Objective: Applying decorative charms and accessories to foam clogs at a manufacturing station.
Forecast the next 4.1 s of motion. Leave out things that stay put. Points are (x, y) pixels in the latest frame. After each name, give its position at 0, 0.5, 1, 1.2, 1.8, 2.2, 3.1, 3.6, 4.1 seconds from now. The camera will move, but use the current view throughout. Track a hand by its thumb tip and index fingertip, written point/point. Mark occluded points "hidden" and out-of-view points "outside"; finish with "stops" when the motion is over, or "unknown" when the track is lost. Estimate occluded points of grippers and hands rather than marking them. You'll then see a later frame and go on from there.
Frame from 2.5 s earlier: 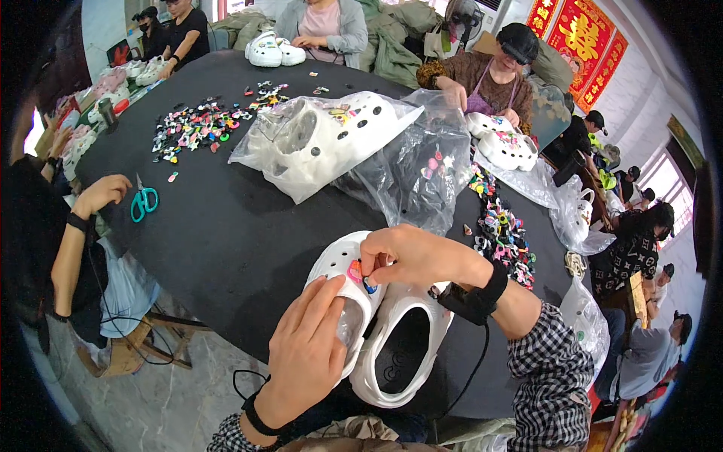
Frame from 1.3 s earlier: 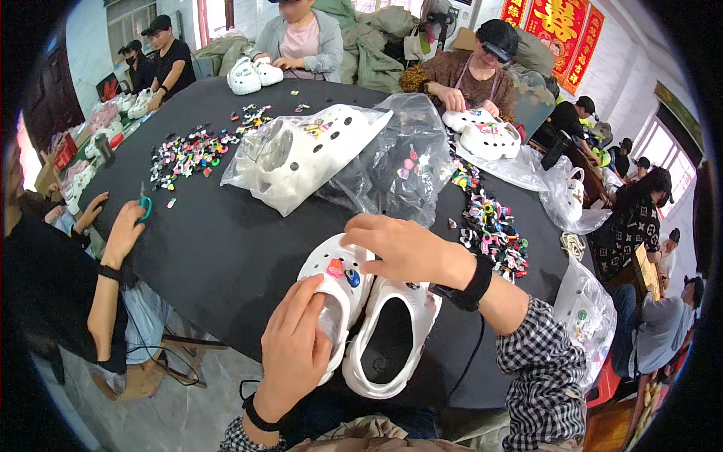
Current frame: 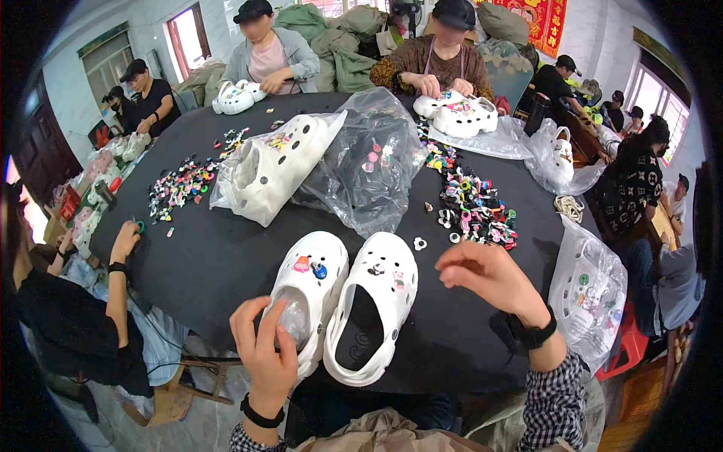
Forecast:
white clog with pink and blue charms: (307, 296) (307, 296) (283, 299) (211, 284) (165, 260) (162, 263) (142, 279) stops
white clog with small cartoon charms: (372, 305) (372, 305) (362, 304) (278, 277) (211, 259) (207, 259) (193, 260) stops
white clog with red bow charm: hidden hidden (83, 232) (83, 232) (83, 232) (83, 232) (359, 163) (365, 160) (331, 178)
white clog with red and orange charms: hidden hidden (87, 231) (87, 231) (87, 231) (87, 231) (400, 206) (408, 196) (396, 191)
translucent plastic bag: hidden hidden (82, 233) (82, 233) (82, 233) (82, 233) (382, 194) (383, 187) (367, 190)
left hand: (277, 329)/(278, 301) (328, 365)/(312, 329) (335, 385)/(322, 358) (260, 359)/(239, 335) (179, 327)/(161, 300) (196, 271)/(186, 248) (322, 325)/(329, 291) (350, 241)/(371, 207) (340, 265)/(335, 234)
right hand: (447, 275)/(441, 270) (548, 320)/(543, 315) (553, 324)/(547, 325) (548, 321)/(542, 323) (588, 323)/(584, 325) (609, 333)/(619, 320) (402, 186)/(418, 153) (430, 170)/(429, 162) (422, 111)/(428, 131)

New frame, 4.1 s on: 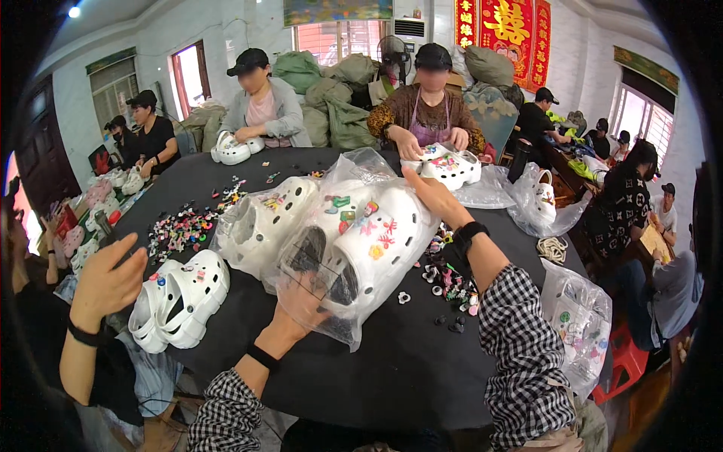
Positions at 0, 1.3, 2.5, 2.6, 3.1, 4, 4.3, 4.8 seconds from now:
white clog with red bow charm: (320, 237) (333, 360) (314, 342) (308, 342) (323, 342) stops
white clog with red and orange charms: (378, 251) (389, 401) (374, 368) (372, 369) (378, 377) stops
translucent plastic bag: (352, 249) (434, 329) (578, 256) (553, 294) (557, 344) (631, 321) (504, 330) (452, 318)
green shoe charm: (347, 215) hidden (338, 312) (327, 314) (337, 317) stops
left hand: (328, 316)/(323, 287) (324, 446)/(290, 438) (341, 397)/(314, 402) (345, 406)/(319, 392) (298, 387)/(307, 372) (497, 361)/(532, 316) (461, 285)/(482, 268) (420, 316)/(442, 292)
right hand: (403, 173)/(410, 190) (449, 229)/(444, 231) (643, 211)/(632, 199) (638, 259)/(624, 245) (600, 325)/(596, 316) (589, 358)/(615, 307) (525, 392)/(528, 374) (473, 336)/(482, 294)

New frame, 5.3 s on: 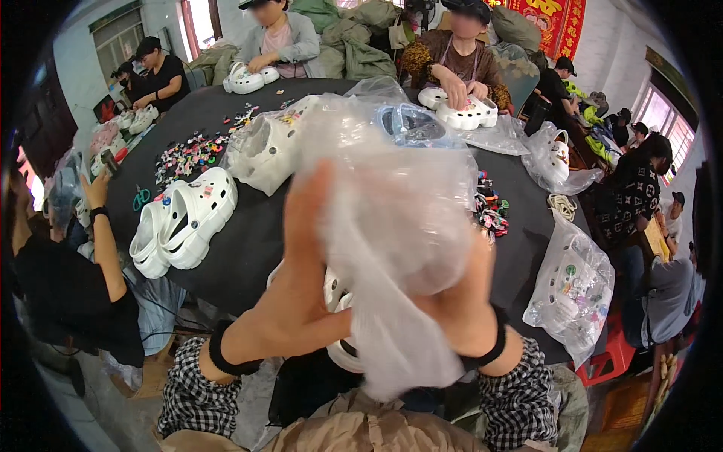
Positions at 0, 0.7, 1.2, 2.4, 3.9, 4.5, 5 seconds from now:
white clog with red bow charm: (282, 282) (282, 282) (325, 248) (306, 248) (331, 259) (332, 255) (331, 254)
translucent plastic bag: (390, 232) (306, 287) (309, 291) (312, 270) (318, 270) (315, 268) (325, 291)
left hand: (374, 312)/(353, 201) (266, 295)/(314, 275) (281, 314)/(296, 277) (338, 313)/(340, 261) (326, 233)/(326, 222) (334, 240)/(332, 230) (353, 263)/(350, 237)
right hand: (385, 267)/(380, 217) (347, 295)/(343, 283) (353, 296)/(347, 279) (331, 240)/(327, 230) (354, 229)/(344, 214) (363, 232)/(355, 220) (366, 247)/(357, 227)

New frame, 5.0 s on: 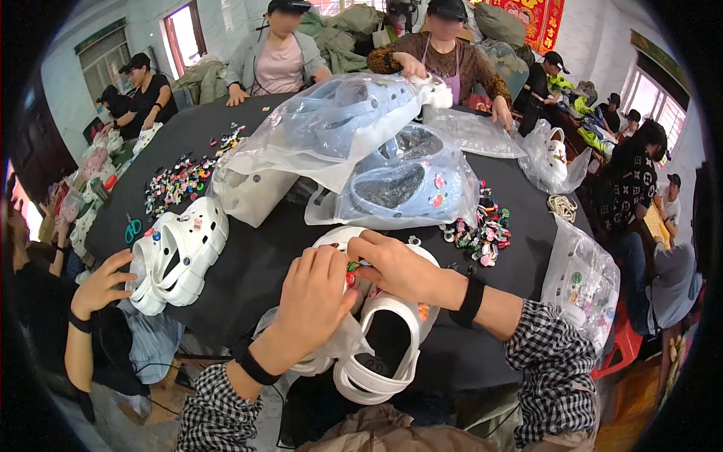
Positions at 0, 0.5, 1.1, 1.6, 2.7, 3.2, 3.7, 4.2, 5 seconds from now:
green shoe charm: (354, 266) (463, 223) hidden hidden hidden hidden hidden hidden hidden
rainbow cartoon shoe charm: (397, 268) (397, 268) hidden hidden (383, 282) (377, 286) hidden hidden hidden
left hand: (351, 294)/(346, 268) (346, 295)/(351, 284) (339, 295)/(334, 242) (341, 288)/(334, 266) (386, 297)/(386, 276) (382, 294)/(376, 276) (385, 294)/(375, 275) (373, 304)/(367, 282) (368, 325)/(368, 311)
right hand: (364, 275)/(353, 256) (456, 231)/(466, 218) (353, 282)/(340, 272) (372, 278)/(371, 265) (392, 278)/(400, 272) (385, 280)/(389, 266) (379, 294)/(393, 279) (375, 295)/(379, 281) (388, 291)/(389, 283)

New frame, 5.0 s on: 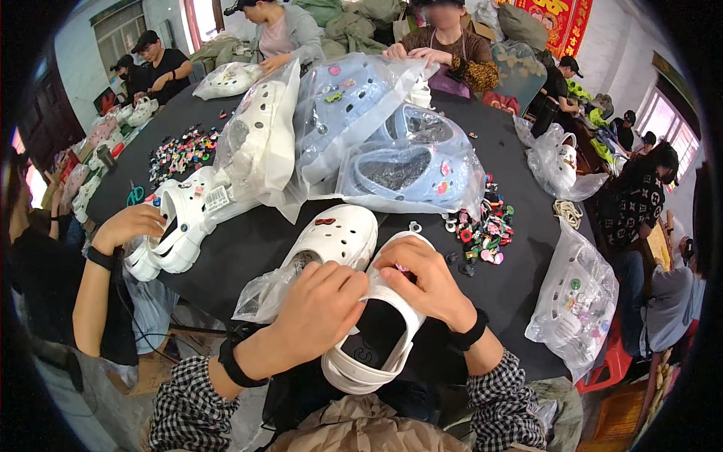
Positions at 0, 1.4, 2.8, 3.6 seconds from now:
left hand: (359, 307)/(361, 291) (357, 317)/(391, 300) (363, 318)/(407, 309) (386, 324)/(401, 302)
right hand: (384, 274)/(385, 266) (393, 263)/(397, 261) (475, 228)/(476, 217) (418, 298)/(420, 287)

